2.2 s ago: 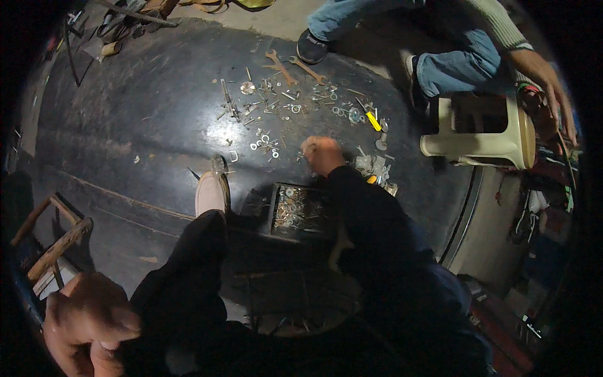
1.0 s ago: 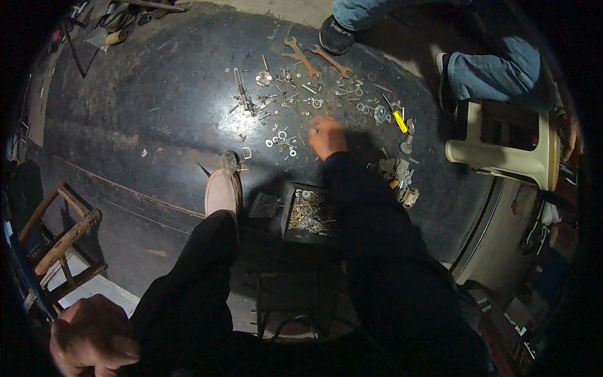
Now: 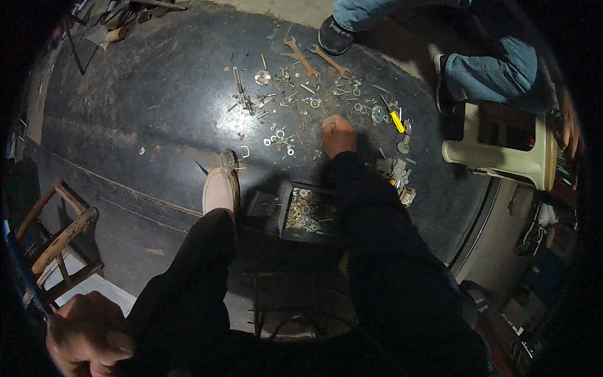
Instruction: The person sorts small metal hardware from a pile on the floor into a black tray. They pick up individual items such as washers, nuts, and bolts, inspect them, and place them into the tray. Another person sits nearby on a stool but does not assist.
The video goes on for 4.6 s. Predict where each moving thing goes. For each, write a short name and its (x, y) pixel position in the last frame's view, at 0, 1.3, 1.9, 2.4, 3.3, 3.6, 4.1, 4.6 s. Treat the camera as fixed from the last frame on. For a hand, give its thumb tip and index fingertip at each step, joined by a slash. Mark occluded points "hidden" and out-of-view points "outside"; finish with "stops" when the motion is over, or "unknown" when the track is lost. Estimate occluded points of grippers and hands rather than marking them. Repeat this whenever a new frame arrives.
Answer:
left hand: (118, 362)/(134, 339) (117, 361)/(127, 332) (115, 355)/(114, 338) (112, 355)/(120, 336) (109, 343)/(113, 329) (115, 350)/(117, 336) (118, 367)/(120, 349) (123, 372)/(130, 351)
right hand: (326, 125)/(326, 124) (301, 125)/(309, 124) (326, 199)/(330, 194) (309, 135)/(310, 126) (302, 129)/(304, 126) (309, 144)/(314, 143) (312, 142)/(316, 141) (306, 136)/(308, 133)

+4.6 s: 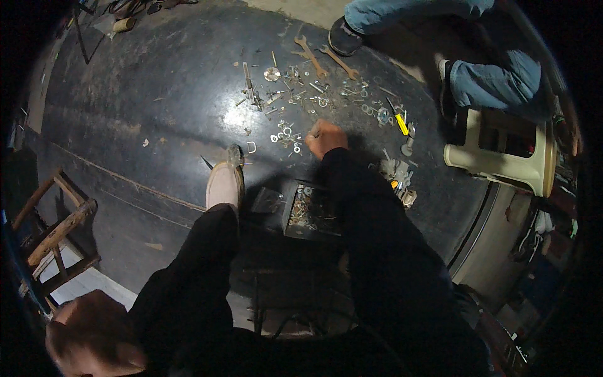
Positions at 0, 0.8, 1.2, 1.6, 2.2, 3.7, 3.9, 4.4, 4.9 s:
left hand: (136, 375)/(144, 352) outside/(127, 359) outside/(136, 356) outside/(127, 363) (131, 370)/(141, 350) (131, 374)/(135, 348) (125, 376)/(136, 342) (123, 362)/(136, 337) (130, 375)/(138, 346)
right hand: (311, 135)/(314, 131) (305, 144)/(311, 140) (325, 183)/(327, 178) (323, 162)/(328, 157) (301, 146)/(303, 136) (312, 141)/(314, 132) (317, 138)/(321, 130) (305, 134)/(310, 128) (310, 139)/(316, 137)

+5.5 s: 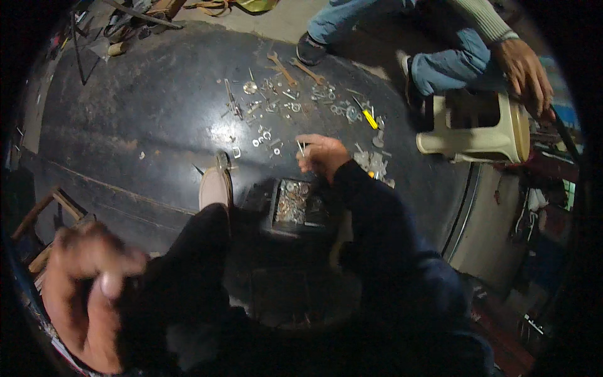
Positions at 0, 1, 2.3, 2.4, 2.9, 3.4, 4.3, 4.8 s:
long silver bolt: (275, 142) (275, 142) (276, 142) (276, 143) (283, 144) (298, 140) hidden hidden
left hand: (109, 269)/(115, 251) (288, 359)/(321, 345) (258, 321)/(241, 307) (254, 318)/(238, 303) (244, 320)/(235, 299) (270, 344)/(247, 303) (289, 349)/(263, 305) (267, 355)/(257, 306)
right hand: (304, 149)/(297, 141) (324, 169)/(321, 163) (281, 144)/(282, 138) (280, 144)/(282, 138) (283, 149)/(290, 144) (299, 144)/(304, 145) (281, 157)/(286, 154) (283, 152)/(284, 147)

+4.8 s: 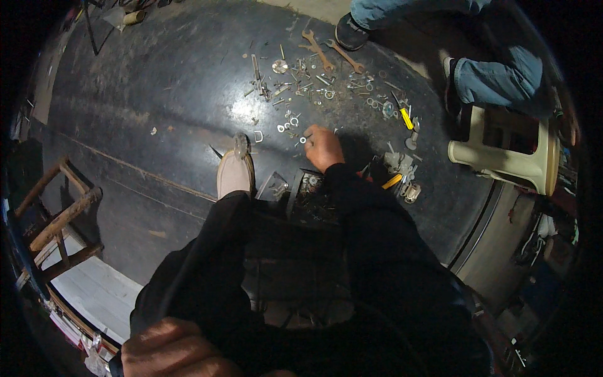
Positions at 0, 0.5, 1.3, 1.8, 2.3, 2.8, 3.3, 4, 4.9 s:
left hand: outside/(281, 367) outside/(269, 365) outside/(277, 363) outside/(274, 362) outside/(276, 362) outside/(307, 375) outside/(290, 362) outside/(285, 365) outside/(274, 366)
right hand: (309, 140)/(311, 136) (305, 142)/(307, 137) (308, 141)/(311, 136) (307, 143)/(310, 135) (313, 144)/(316, 139) (342, 186)/(347, 185) (316, 140)/(319, 139) (333, 133)/(334, 133) (327, 132)/(327, 130)

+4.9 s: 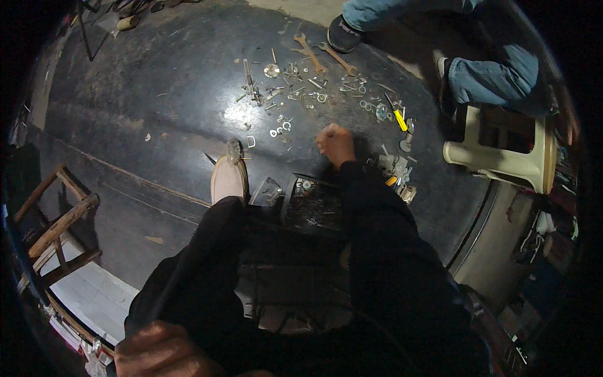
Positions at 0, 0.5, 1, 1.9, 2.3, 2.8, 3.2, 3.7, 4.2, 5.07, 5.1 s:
left hand: outside/(259, 373) outside outside outside outside outside outside/(207, 374) outside/(219, 367) outside outside/(216, 367) outside/(216, 367)
right hand: (320, 136)/(320, 134) (320, 130)/(305, 123) (327, 138)/(311, 127) (347, 196)/(352, 193) (348, 174)/(351, 173) (294, 147)/(300, 147) (290, 148)/(298, 148) (290, 140)/(296, 138) (304, 175)/(306, 178) (292, 133)/(296, 131) (293, 133)/(296, 131)

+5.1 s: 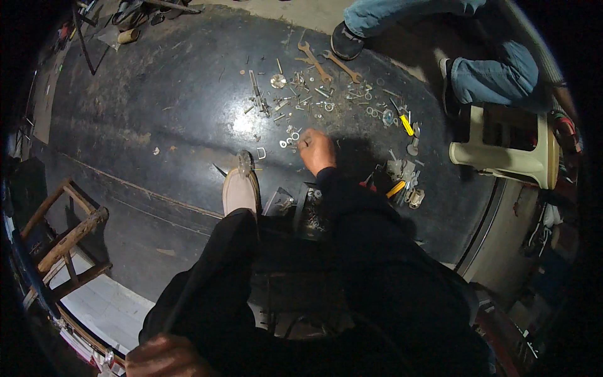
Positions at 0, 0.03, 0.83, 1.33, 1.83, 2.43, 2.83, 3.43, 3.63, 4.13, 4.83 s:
left hand: outside outside outside outside outside outside/(242, 369) outside outside outside outside outside/(240, 376)
right hand: (301, 143)/(304, 141) (302, 142)/(305, 140) (296, 150)/(299, 144) (305, 152)/(309, 150) (321, 176)/(322, 176) (292, 144)/(293, 139) (304, 145)/(305, 142) (306, 150)/(310, 149) (327, 184)/(334, 182) (294, 144)/(297, 139) (289, 144)/(292, 141)

